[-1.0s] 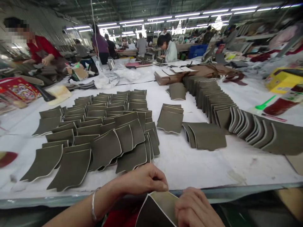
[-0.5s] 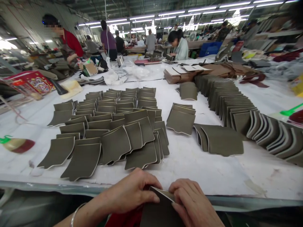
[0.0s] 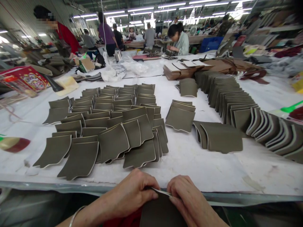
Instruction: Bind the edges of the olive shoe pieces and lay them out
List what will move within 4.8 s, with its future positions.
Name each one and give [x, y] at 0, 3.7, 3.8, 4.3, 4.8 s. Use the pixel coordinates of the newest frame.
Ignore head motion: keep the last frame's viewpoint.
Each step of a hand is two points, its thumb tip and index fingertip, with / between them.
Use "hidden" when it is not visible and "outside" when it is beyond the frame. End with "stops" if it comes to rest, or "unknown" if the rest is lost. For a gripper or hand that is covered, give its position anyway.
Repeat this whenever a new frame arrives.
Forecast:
olive shoe piece: [160, 212] [237, 136] stops
olive shoe piece: [180, 119] [175, 187] [174, 191] [163, 202] [158, 211]
left hand: [157, 197]/[162, 202] [172, 169]/[170, 179] [170, 174]/[168, 184] [165, 187]/[164, 189] [161, 196]/[162, 197]
right hand: [175, 194]/[174, 204] [186, 183]/[190, 191] [185, 184]/[189, 190] [176, 194]/[173, 187] [168, 194]/[171, 197]

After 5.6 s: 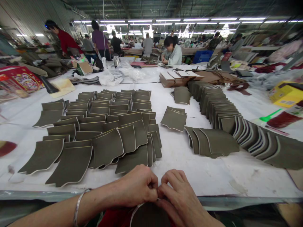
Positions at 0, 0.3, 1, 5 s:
olive shoe piece: [151, 216] [151, 205] [156, 214] [222, 144]
olive shoe piece: [173, 120] [173, 120] [173, 120] [162, 188]
left hand: [152, 196]/[150, 198] [146, 172]/[145, 175] [153, 200]/[154, 205] [162, 171]/[158, 185]
right hand: [157, 197]/[161, 198] [160, 212]/[170, 214] [168, 194]/[166, 202] unknown

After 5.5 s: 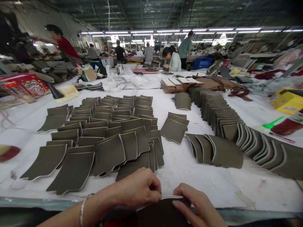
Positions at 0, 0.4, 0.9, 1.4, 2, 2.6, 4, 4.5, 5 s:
olive shoe piece: [162, 212] [157, 220] [155, 226] [158, 213] outside outside hidden [229, 148] [227, 153]
left hand: [156, 199]/[157, 207] [157, 201]/[158, 206] [157, 205]/[157, 208] [155, 180]/[154, 185] unknown
right hand: [174, 199]/[176, 204] [165, 205]/[164, 202] [165, 205]/[165, 207] [171, 214]/[176, 219] [177, 214]/[175, 220] [175, 211]/[173, 222] unknown

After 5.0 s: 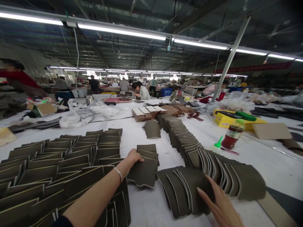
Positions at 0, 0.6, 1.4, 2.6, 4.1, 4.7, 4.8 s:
olive shoe piece: [198, 188] [188, 189] hidden hidden hidden hidden hidden
olive shoe piece: [141, 171] [138, 168] [138, 168] [140, 166] [152, 226] outside outside
olive shoe piece: [143, 153] [138, 151] [138, 151] [142, 151] [152, 196] [148, 226] [148, 226]
olive shoe piece: [143, 147] [138, 145] [138, 145] [140, 144] [154, 181] [149, 188] [149, 188]
stack of olive shoe pieces: [185, 190] [179, 190] [165, 173] [153, 132] stops
right hand: [201, 188]/[205, 176] [189, 182]/[193, 172] [177, 183]/[171, 158] [157, 134]/[155, 127] [161, 217]/[158, 203] outside outside

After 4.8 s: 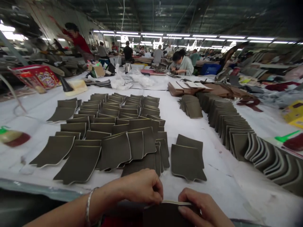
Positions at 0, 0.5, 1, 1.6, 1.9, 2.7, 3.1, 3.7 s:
olive shoe piece: [167, 215] [158, 226] outside outside outside outside outside outside
left hand: [156, 203]/[161, 210] [156, 209]/[157, 213] [159, 218]/[160, 220] [163, 212]/[161, 216] [160, 184]/[160, 189] outside outside outside
right hand: [178, 205]/[184, 216] [167, 208]/[165, 208] [170, 216]/[168, 217] [173, 209]/[174, 213] outside outside outside outside

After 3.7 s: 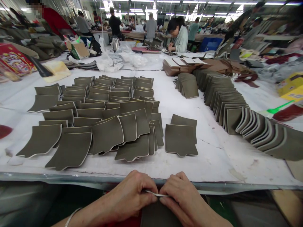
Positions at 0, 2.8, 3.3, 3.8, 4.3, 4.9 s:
olive shoe piece: [159, 212] [230, 140] stops
olive shoe piece: [180, 140] [182, 140] [181, 163] [164, 184] [160, 196] [159, 202]
right hand: [162, 197]/[160, 202] [194, 127]/[194, 128] [195, 150]/[193, 155] [176, 167]/[177, 171] [169, 180]/[164, 180] [166, 186]/[168, 187]

